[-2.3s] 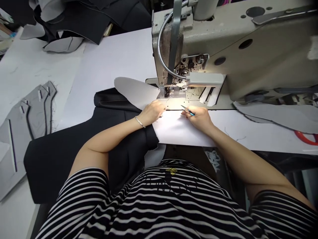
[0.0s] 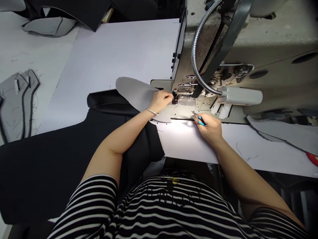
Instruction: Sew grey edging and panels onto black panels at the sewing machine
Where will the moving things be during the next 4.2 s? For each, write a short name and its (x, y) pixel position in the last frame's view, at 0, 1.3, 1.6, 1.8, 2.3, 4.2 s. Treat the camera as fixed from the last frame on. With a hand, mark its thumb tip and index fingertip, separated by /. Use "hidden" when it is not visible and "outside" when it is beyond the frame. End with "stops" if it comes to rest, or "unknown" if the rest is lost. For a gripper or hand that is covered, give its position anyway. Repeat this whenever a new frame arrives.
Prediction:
blue thread snips: (199, 119) (200, 120) (235, 121) (248, 128) stops
rounded grey fabric panel: (138, 94) (138, 94) (138, 94) (138, 94) (138, 94) (145, 89)
left hand: (170, 97)/(171, 102) (172, 97)/(171, 103) (173, 96)/(170, 104) (174, 96)/(173, 102) (174, 98)/(175, 98) (150, 103)/(156, 102)
right hand: (197, 118)/(194, 120) (199, 117)/(196, 117) (226, 123)/(238, 114) (206, 114)/(205, 109) (179, 99)/(178, 101) (157, 117)/(155, 118)

